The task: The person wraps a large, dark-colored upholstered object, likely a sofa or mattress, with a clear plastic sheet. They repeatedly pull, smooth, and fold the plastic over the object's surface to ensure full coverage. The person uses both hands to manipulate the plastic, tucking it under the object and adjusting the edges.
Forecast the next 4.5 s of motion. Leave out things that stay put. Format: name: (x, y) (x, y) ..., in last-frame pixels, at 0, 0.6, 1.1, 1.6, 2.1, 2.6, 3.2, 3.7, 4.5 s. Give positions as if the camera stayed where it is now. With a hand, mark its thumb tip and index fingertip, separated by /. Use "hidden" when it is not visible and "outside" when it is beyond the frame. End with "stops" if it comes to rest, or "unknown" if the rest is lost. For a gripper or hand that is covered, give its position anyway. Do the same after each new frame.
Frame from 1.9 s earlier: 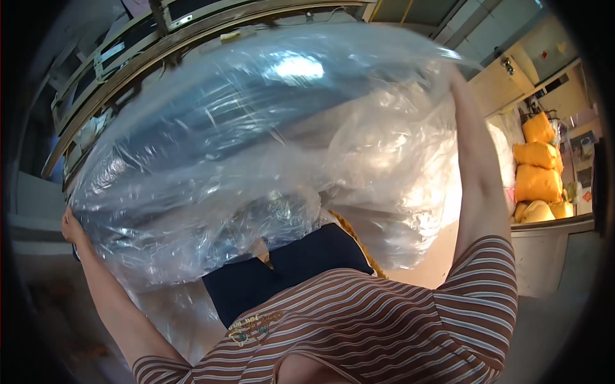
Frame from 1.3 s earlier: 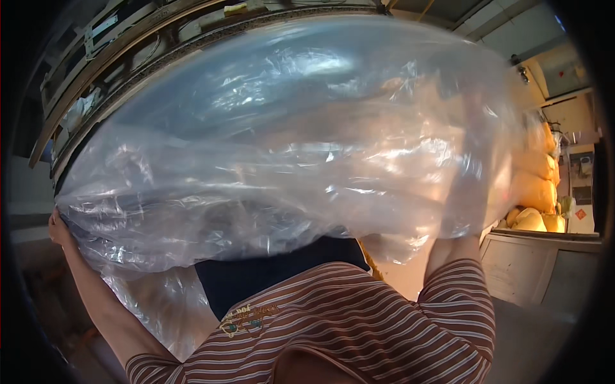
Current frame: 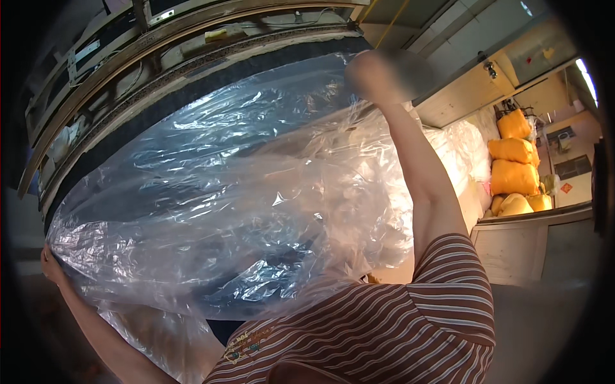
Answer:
large clear plastic sheet: (226, 192) (227, 197) (227, 207) (216, 175) (217, 161) (215, 163) (210, 176) (253, 198) (299, 183)
right hand: (355, 62)/(360, 59) (330, 73)/(331, 64) (334, 48)/(335, 48) (342, 29)/(343, 30) (336, 26)/(345, 25) (353, 20)/(357, 25) (321, 50)/(316, 54) (297, 94)/(292, 85) (337, 103)/(327, 90)

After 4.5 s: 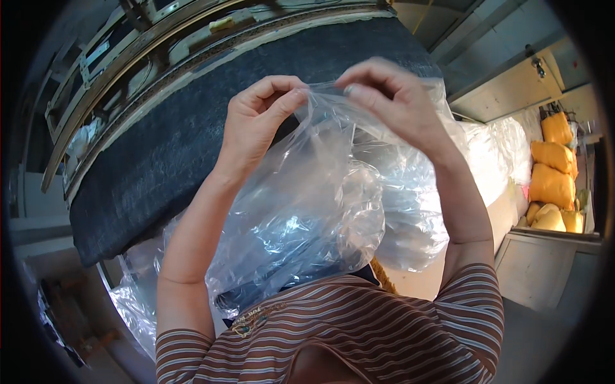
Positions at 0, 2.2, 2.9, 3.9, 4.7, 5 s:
large clear plastic sheet: (298, 197) (203, 201) (173, 235) (266, 156) (254, 170) (252, 180)
left hand: (298, 97)/(303, 92) (72, 204)/(73, 203) (70, 196)/(71, 194) (69, 229)/(69, 231) (63, 256)/(63, 254) (65, 302)/(63, 298)
right hand: (347, 101)/(337, 84) (400, 18)/(404, 12) (80, 237)/(90, 243) (420, 71)/(426, 45) (354, 85)/(350, 63) (350, 55)/(350, 49)

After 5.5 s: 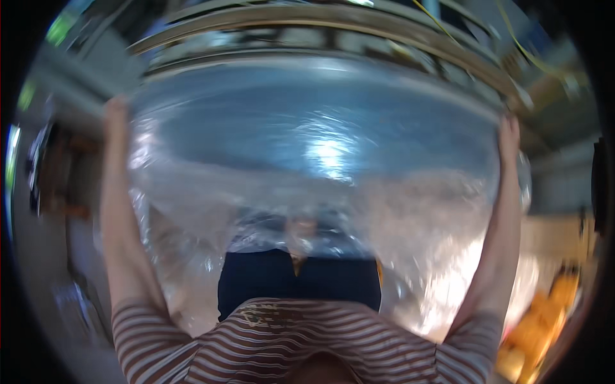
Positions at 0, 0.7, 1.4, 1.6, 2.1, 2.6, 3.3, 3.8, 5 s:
large clear plastic sheet: (312, 158) (306, 148) (307, 155) (321, 157) (345, 161) (298, 167) (299, 177) (294, 142) (295, 145)
left hand: (100, 111)/(105, 110) (141, 73)/(138, 78) (130, 85)/(132, 84) (83, 114)/(83, 113) (280, 97)/(271, 96) (113, 170)/(110, 174) (121, 223)/(123, 221) (143, 90)/(145, 91) (123, 104)/(126, 105)
right hand: (497, 106)/(499, 103) (493, 105)/(497, 111) (507, 112)/(503, 108) (487, 142)/(494, 138) (482, 138)/(497, 135) (422, 169)/(434, 139) (429, 106)/(430, 103) (450, 87)/(453, 89) (433, 110)/(437, 110)

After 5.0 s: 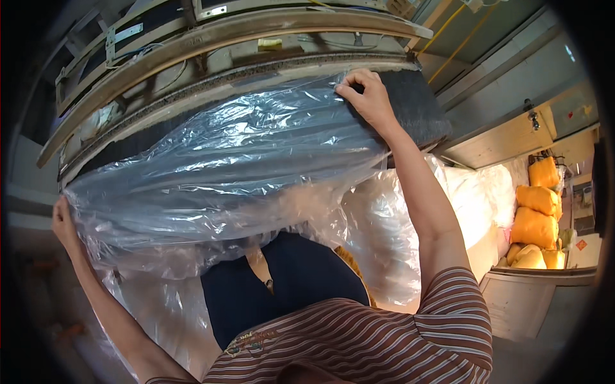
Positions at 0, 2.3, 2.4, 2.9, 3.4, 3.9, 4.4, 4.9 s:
large clear plastic sheet: (226, 173) (268, 161) (267, 155) (264, 152) (295, 152) (192, 188) stops
large clear plastic sheet: hidden hidden hidden hidden (396, 224) (392, 225) (441, 245) (394, 264)
left hand: (64, 200)/(67, 199) (56, 225)/(53, 226) (61, 222)/(58, 221) (66, 174)/(63, 164) (154, 145)/(153, 125) (144, 149)/(143, 129) (313, 183)/(325, 151) (351, 246)/(363, 233)
right hand: (342, 87)/(347, 85) (470, 47)/(475, 47) (411, 84)/(430, 77) (406, 85)/(414, 74) (434, 155)/(435, 159) (402, 206)/(399, 205) (435, 214)/(433, 212) (456, 216)/(453, 215)

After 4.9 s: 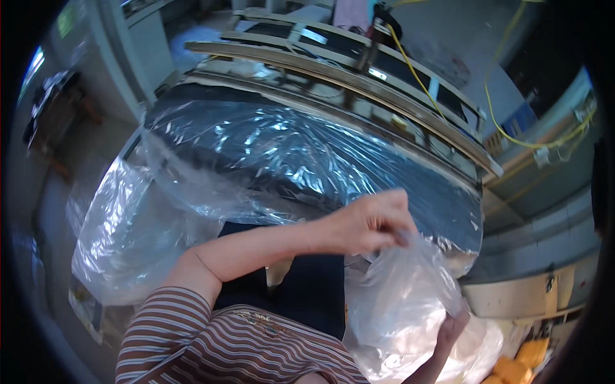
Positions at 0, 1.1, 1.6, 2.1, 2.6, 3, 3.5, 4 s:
large clear plastic sheet: (303, 168) (303, 168) (303, 168) (303, 168) (303, 168) (238, 155) (233, 157) (330, 208)
large clear plastic sheet: (404, 293) (272, 226) (282, 222) (262, 207) (248, 218) (236, 213) (233, 215) (316, 257)
left hand: (399, 246)/(411, 239) (241, 169)/(245, 150) (280, 112)/(278, 115) (236, 69)/(238, 73) (198, 113)/(199, 113) (155, 121)/(152, 121) (152, 106)/(153, 107) (156, 92)/(154, 90)
right hand: (452, 306)/(450, 305) (343, 143)/(338, 134) (341, 144)/(335, 133) (320, 155)/(332, 133) (342, 176)/(347, 181) (354, 173)/(362, 179) (348, 203)/(351, 199) (444, 307)/(445, 310)

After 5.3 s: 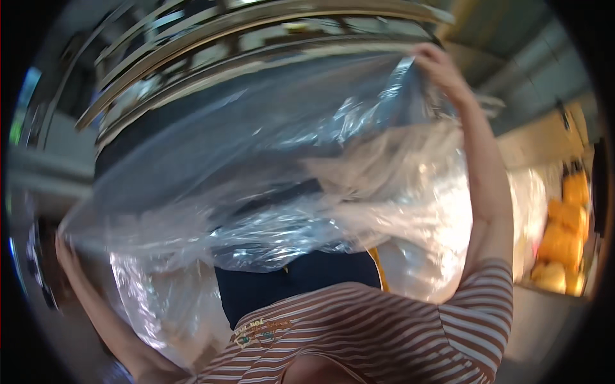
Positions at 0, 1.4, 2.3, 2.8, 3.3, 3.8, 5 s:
large clear plastic sheet: (269, 144) (248, 129) (316, 130) (278, 152) (267, 139) (267, 123) (296, 126)
large clear plastic sheet: (307, 206) (259, 186) (351, 192) (339, 195) (320, 209) (306, 193) (352, 201)
left hand: (59, 235)/(59, 230) (91, 142)/(98, 142) (178, 135)/(175, 133) (93, 241)/(88, 236) (87, 234)/(89, 225) (107, 132)/(109, 131) (129, 143)/(129, 138)
right hand: (415, 57)/(413, 55) (447, 38)/(448, 39) (435, 80)/(452, 71) (398, 99)/(403, 81) (406, 24)/(405, 26) (391, 36)/(394, 37) (435, 74)/(439, 69)

